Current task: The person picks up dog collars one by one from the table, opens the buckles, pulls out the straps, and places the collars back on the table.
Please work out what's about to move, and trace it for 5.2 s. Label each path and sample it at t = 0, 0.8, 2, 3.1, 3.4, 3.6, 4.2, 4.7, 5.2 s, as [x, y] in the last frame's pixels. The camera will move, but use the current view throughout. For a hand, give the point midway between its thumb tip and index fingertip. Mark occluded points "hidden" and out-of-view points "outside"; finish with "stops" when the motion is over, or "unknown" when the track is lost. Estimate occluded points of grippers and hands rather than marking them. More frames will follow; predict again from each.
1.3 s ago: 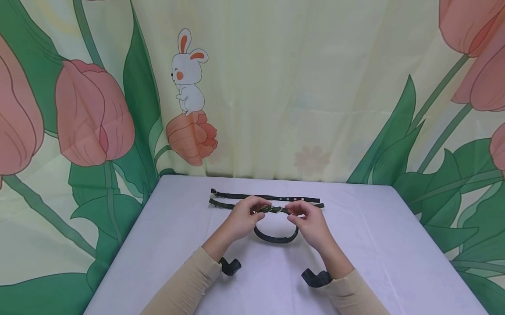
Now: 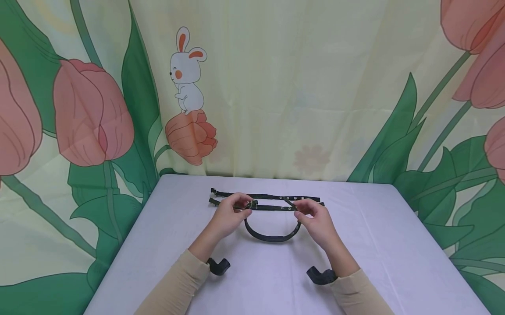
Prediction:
black dog collar with metal buckle and eyelets: [272, 239] [267, 235] [265, 223] [267, 215] [267, 214] [267, 215] stops
left hand: [255, 207] [239, 200] [222, 194] [212, 197] [209, 199] [209, 200] [209, 203] stops
right hand: [297, 209] [306, 205] [317, 202] [327, 203] [327, 205] [327, 206] [326, 210] [328, 211] [333, 211]

